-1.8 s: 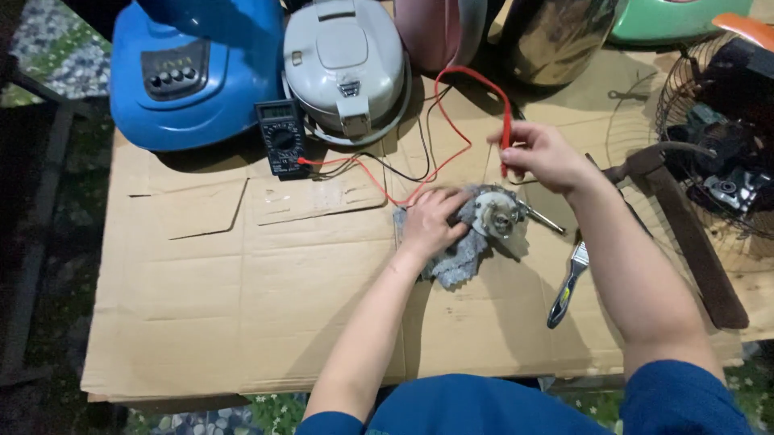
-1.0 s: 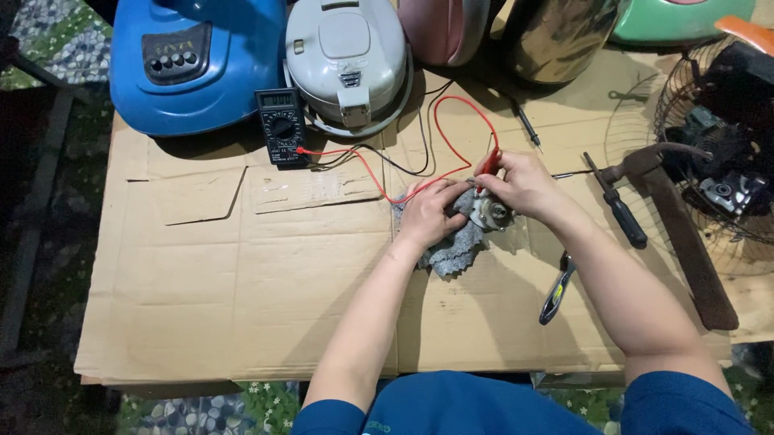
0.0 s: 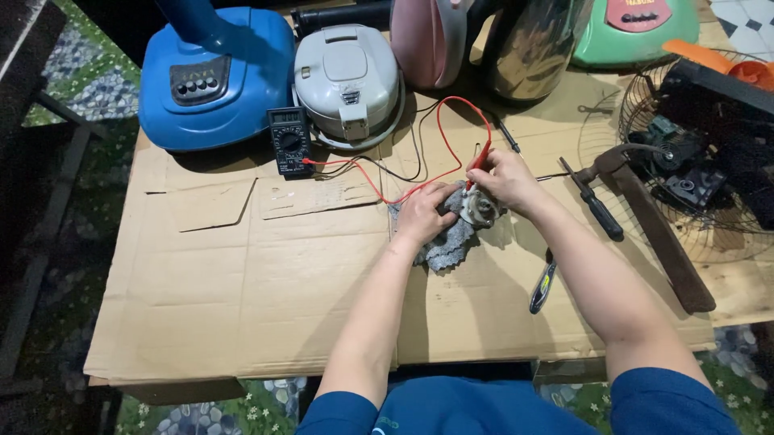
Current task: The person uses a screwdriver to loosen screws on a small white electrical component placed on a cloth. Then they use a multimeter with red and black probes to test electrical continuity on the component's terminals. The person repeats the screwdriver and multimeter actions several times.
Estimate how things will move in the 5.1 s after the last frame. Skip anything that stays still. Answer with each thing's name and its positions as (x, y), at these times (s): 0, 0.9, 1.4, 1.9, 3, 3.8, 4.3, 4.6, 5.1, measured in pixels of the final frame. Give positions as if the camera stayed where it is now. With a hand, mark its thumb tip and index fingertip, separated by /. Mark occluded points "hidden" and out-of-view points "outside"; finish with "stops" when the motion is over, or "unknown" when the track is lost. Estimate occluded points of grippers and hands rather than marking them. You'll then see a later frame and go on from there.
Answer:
red multimeter probe: (479, 163) (497, 161) (500, 162) (502, 161) (525, 169) (525, 168) (528, 168) (529, 168) (536, 191)
right hand: (468, 178)/(468, 172) (484, 175)/(482, 168) (487, 172)/(486, 167) (488, 171)/(486, 165) (509, 171)/(510, 170) (510, 172)/(511, 170) (509, 172)/(510, 171) (511, 172)/(512, 172) (519, 193)/(520, 194)

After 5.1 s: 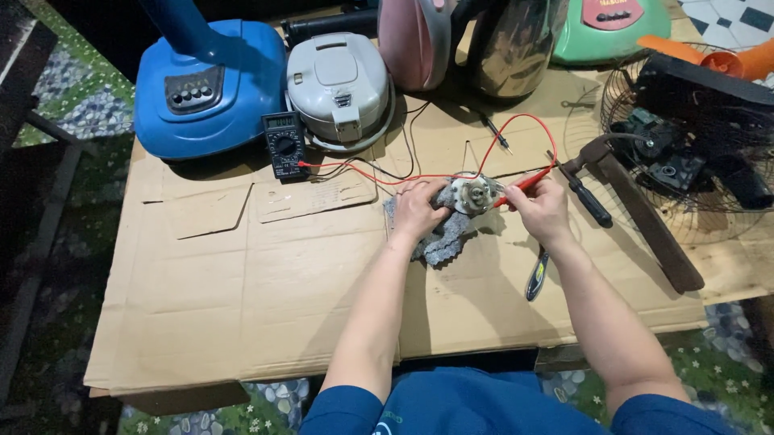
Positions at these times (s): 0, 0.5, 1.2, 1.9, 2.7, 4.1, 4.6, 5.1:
red multimeter probe: (524, 185) (515, 185) (505, 173) (511, 174) (495, 220) (489, 231) stops
right hand: (507, 188)/(508, 188) (499, 189)/(501, 188) (491, 179)/(493, 178) (494, 181)/(498, 181) (477, 215)/(480, 212) (475, 223)/(472, 220) stops

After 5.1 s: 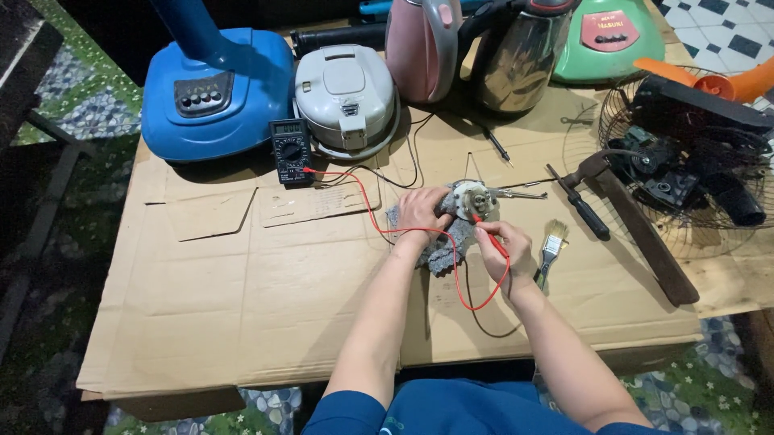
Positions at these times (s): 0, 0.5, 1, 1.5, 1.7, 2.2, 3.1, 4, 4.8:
red multimeter probe: (492, 238) (493, 239) (494, 240) (492, 240) (490, 241) (488, 239) (483, 156) (488, 153) (517, 164)
right hand: (478, 231)/(476, 228) (479, 231)/(478, 227) (479, 232)/(477, 228) (477, 232)/(477, 227) (476, 232)/(476, 228) (473, 234)/(470, 228) (473, 156)/(480, 159) (477, 155)/(482, 158) (504, 161)/(508, 167)

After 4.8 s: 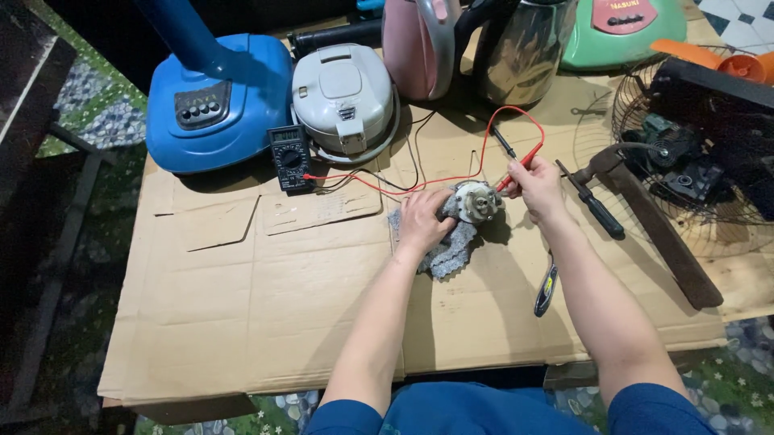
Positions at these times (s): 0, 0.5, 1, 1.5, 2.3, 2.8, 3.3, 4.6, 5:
red multimeter probe: (522, 164) (517, 172) (535, 189) (528, 191) stops
left hand: (451, 221)/(453, 194) (451, 223)/(451, 195) (452, 223)/(452, 196) (452, 223)/(452, 196) (452, 223)/(452, 194) (452, 222)/(453, 194) (453, 222)/(451, 195) (467, 228)/(452, 194) (461, 220)/(453, 195)
right hand: (509, 161)/(513, 167) (506, 171)/(509, 176) (523, 185)/(525, 193) (515, 188)/(518, 193) (510, 190)/(514, 193) stops

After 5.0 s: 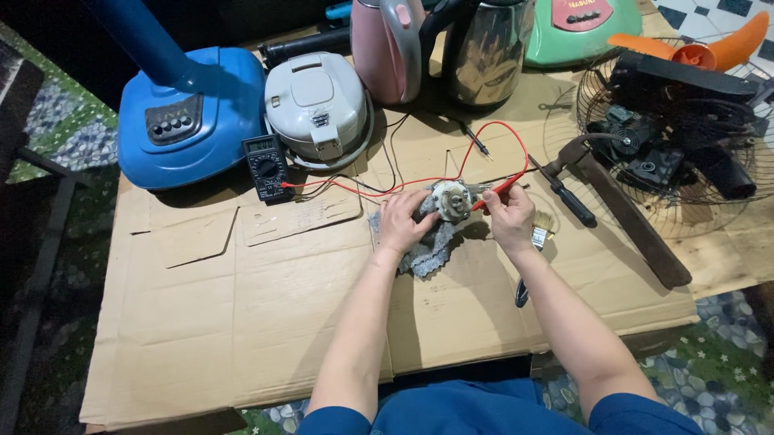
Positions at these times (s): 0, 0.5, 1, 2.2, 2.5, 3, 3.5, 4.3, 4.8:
red multimeter probe: (499, 188) (503, 190) (479, 188) (482, 211) (481, 223) (474, 235) (470, 238) stops
right hand: (487, 190)/(491, 192) (490, 191)/(494, 193) (463, 191)/(470, 192) (465, 206)/(472, 206) (463, 214)/(468, 218) (458, 226)/(459, 226) (456, 230)/(457, 228) stops

